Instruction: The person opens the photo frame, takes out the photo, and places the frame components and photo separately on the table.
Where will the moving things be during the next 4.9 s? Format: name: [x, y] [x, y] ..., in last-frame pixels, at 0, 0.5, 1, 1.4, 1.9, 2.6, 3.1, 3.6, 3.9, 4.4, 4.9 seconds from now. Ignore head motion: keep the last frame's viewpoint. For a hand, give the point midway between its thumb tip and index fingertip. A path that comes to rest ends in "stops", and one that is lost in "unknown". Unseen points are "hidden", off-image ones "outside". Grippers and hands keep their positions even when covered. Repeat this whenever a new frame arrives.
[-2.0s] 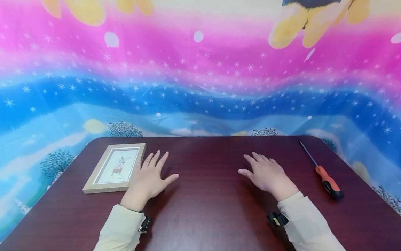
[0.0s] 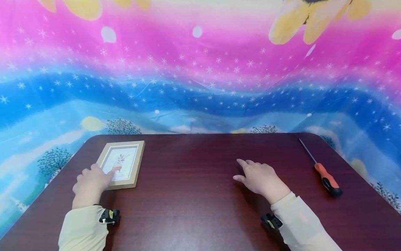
wooden photo frame: [117, 164] [126, 164] [135, 164] [146, 163] [155, 161] [172, 158] [185, 158] [196, 156] [203, 156] [210, 157] [210, 156]
left hand: [103, 170] [104, 178] [113, 175] [125, 173] [136, 169] [154, 165] [169, 166] [180, 165] [187, 165] [195, 166] [195, 169]

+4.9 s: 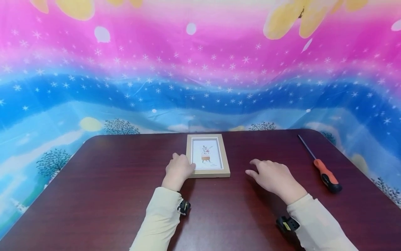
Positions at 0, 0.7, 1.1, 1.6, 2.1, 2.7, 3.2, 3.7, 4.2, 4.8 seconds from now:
wooden photo frame: [207, 155] [203, 153] [203, 150] [202, 148] [200, 145] [202, 142] [205, 140] [207, 147] [207, 154] [208, 154]
left hand: [193, 168] [185, 156] [186, 146] [185, 139] [189, 133] [198, 135] [205, 143] [211, 160] [215, 172] [213, 173]

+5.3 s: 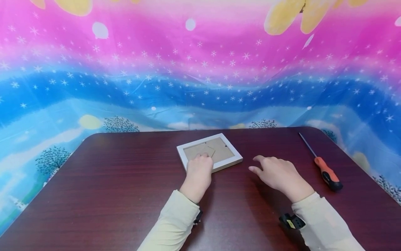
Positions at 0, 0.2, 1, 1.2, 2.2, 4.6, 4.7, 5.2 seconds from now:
left hand: [209, 170] [209, 170] [207, 169] [206, 168] [204, 158] [189, 154] stops

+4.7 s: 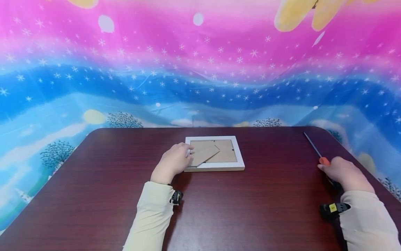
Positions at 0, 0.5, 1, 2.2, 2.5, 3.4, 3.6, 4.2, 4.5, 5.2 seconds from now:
orange and black screwdriver: hidden hidden hidden [273, 158] [254, 159] [237, 146] [236, 144] [229, 140] [222, 136] [211, 131]

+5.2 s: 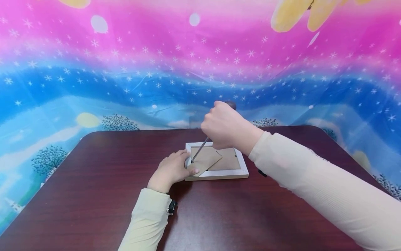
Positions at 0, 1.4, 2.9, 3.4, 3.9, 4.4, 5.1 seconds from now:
orange and black screwdriver: [211, 133] [202, 134] [239, 150] [240, 153] [242, 153] [249, 148] [265, 139]
right hand: [219, 136] [206, 138] [243, 148] [244, 153] [246, 152] [252, 148] [268, 139]

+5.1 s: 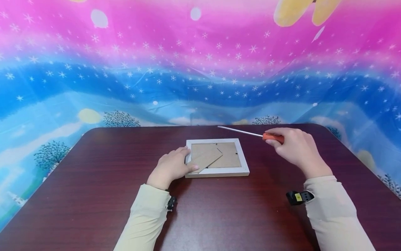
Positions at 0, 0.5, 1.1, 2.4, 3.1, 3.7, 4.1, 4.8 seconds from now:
right hand: [269, 137] [277, 133] [276, 134] [274, 136] stops

